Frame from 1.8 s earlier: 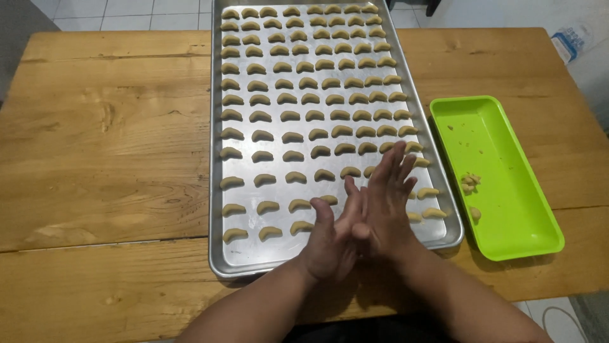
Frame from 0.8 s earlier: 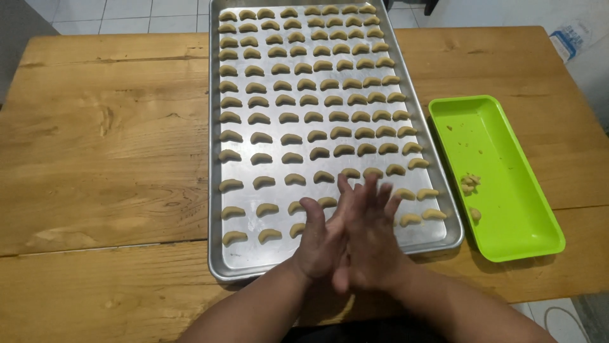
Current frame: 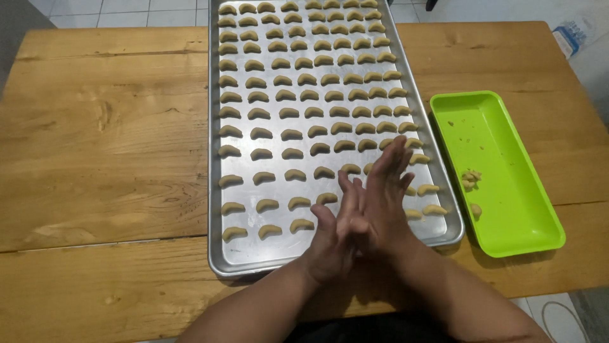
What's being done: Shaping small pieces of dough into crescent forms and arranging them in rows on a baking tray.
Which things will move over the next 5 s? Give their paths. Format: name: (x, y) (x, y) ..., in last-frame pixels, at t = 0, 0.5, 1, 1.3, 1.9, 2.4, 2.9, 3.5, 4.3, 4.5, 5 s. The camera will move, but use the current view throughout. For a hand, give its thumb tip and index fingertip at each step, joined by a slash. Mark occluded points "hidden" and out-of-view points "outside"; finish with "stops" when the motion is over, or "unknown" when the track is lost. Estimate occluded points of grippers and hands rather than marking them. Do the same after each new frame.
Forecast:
small oblong dough piece: hidden hidden hidden (344, 229) (351, 236) (357, 241) (349, 239) hidden hidden hidden hidden
small dough lump: (476, 210) (476, 210) (476, 210) (476, 210) (476, 210) (476, 210) (476, 210) (476, 210) (407, 220) (391, 223) (353, 229)
left hand: (309, 206)/(359, 167) (310, 205)/(365, 175) (305, 204)/(367, 172) (300, 186)/(363, 172) (363, 215)/(356, 171) (339, 191)/(321, 152) (360, 201)/(326, 157) (375, 216)/(375, 191) (354, 191)/(385, 197) (359, 193)/(378, 194) (330, 182)/(382, 186)
right hand: (347, 199)/(383, 159) (341, 301)/(358, 194) (331, 237)/(378, 154) (348, 247)/(360, 208) (370, 234)/(355, 217) (363, 242)/(358, 230) (360, 246)/(354, 233) (481, 222)/(479, 200) (359, 236)/(355, 233) (364, 234)/(361, 232) (466, 178)/(472, 173)

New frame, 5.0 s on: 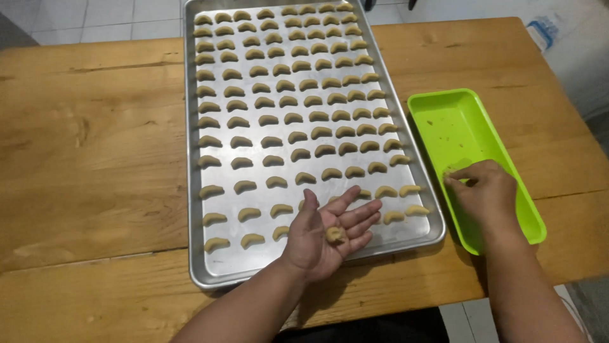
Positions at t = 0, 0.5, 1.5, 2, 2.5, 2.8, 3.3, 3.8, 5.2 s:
left hand: (306, 189)/(361, 190) (275, 198)/(344, 184) (273, 203)/(343, 180) (296, 214)/(356, 183) (282, 206)/(340, 184) (280, 212)/(342, 179) (278, 209)/(342, 181) (286, 212)/(347, 177) (281, 218)/(342, 176)
right hand: (446, 179)/(452, 173) (314, 293)/(317, 202) (313, 281)/(336, 200) (317, 237)/(356, 174) (301, 330)/(321, 214) (303, 298)/(334, 198) (319, 282)/(344, 182) (325, 234)/(360, 160) (304, 229)/(360, 159)

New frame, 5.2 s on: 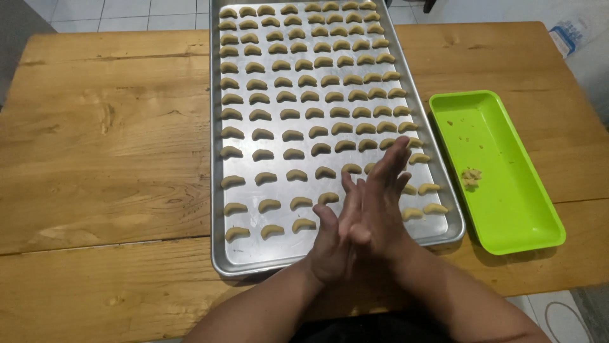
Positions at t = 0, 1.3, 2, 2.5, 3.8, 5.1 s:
small dough lump: hidden (352, 239) (324, 243) (316, 245) stops
small dough piece: hidden hidden hidden hidden (471, 183) (361, 219)
left hand: (313, 206)/(369, 169) (329, 193)/(353, 167) (298, 209)/(289, 174) (299, 209)/(287, 174) (409, 220)/(410, 208) (347, 174)/(395, 179)
right hand: (332, 218)/(389, 151) (361, 245)/(355, 227) (329, 244)/(327, 233) (323, 246)/(317, 238) (467, 183)/(465, 178) (363, 230)/(363, 207)

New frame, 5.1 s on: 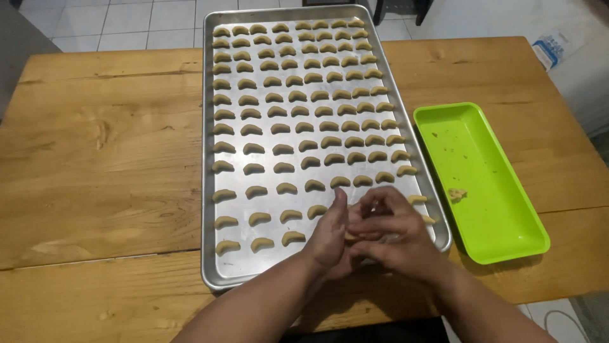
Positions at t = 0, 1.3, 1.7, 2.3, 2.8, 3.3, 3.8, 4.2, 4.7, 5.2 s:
small dough piece: (350, 235) hidden (355, 245) hidden hidden hidden hidden hidden (346, 234) (362, 241)
left hand: (337, 190)/(384, 194) (306, 198)/(369, 185) (314, 202)/(385, 188) (325, 207)/(378, 182) (315, 204)/(371, 185) (318, 209)/(369, 189) (314, 208)/(376, 174) (317, 210)/(373, 180) (303, 191)/(362, 181) (373, 218)/(368, 185)
right hand: (352, 247)/(351, 224) (332, 303)/(351, 213) (343, 282)/(369, 184) (320, 312)/(345, 205) (348, 230)/(384, 168) (335, 273)/(358, 190) (349, 240)/(386, 164) (346, 239)/(384, 160) (348, 249)/(363, 211) (375, 251)/(365, 243)

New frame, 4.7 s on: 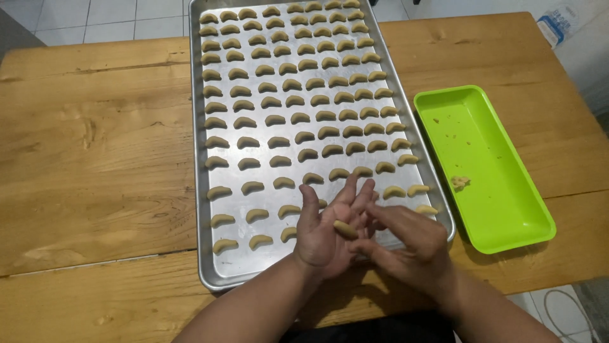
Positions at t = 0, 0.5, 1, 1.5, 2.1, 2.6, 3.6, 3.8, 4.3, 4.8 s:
small dough piece: (345, 229) (362, 234) (376, 239) (374, 238) (374, 238) hidden hidden hidden hidden hidden
clump of dough scraps: (461, 182) (461, 182) (461, 182) (461, 182) (458, 180) hidden hidden hidden hidden (352, 243)
left hand: (299, 185)/(360, 172) (373, 213)/(367, 176) (347, 193)/(330, 165) (369, 209)/(349, 176) (374, 214)/(376, 192) (346, 191)/(378, 191) (321, 185)/(376, 167) (303, 190)/(366, 170) (336, 199)/(389, 172) (304, 195)/(381, 179)
right hand: (347, 245)/(362, 205) (376, 245)/(365, 238) (380, 239)/(380, 229) (389, 233)/(388, 223) (453, 185)/(453, 178) (351, 242)/(346, 237) (356, 228)/(370, 159) (341, 289)/(355, 193) (343, 297)/(376, 183) (345, 283)/(373, 183)

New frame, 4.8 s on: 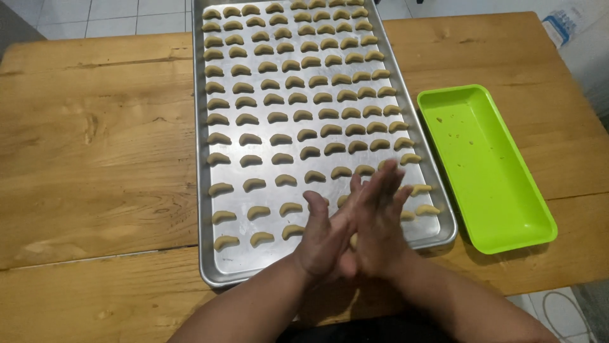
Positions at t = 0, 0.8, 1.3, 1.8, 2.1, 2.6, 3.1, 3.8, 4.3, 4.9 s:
clump of dough scraps: (353, 242) (353, 234) hidden hidden hidden hidden (343, 238) (378, 234) (397, 231) (406, 228)
left hand: (305, 193)/(382, 178) (303, 182)/(386, 186) (320, 194)/(378, 165) (306, 194)/(376, 171) (305, 193)/(360, 172) (315, 191)/(379, 157) (308, 190)/(372, 164) (382, 222)/(371, 177) (381, 223)/(366, 180) (378, 215)/(365, 178)
right hand: (344, 281)/(374, 182) (415, 241)/(382, 144) (331, 237)/(370, 175) (343, 277)/(367, 181) (334, 294)/(364, 193) (332, 249)/(378, 168) (348, 254)/(364, 160) (382, 254)/(373, 253) (396, 240)/(395, 226) (409, 233)/(405, 223)

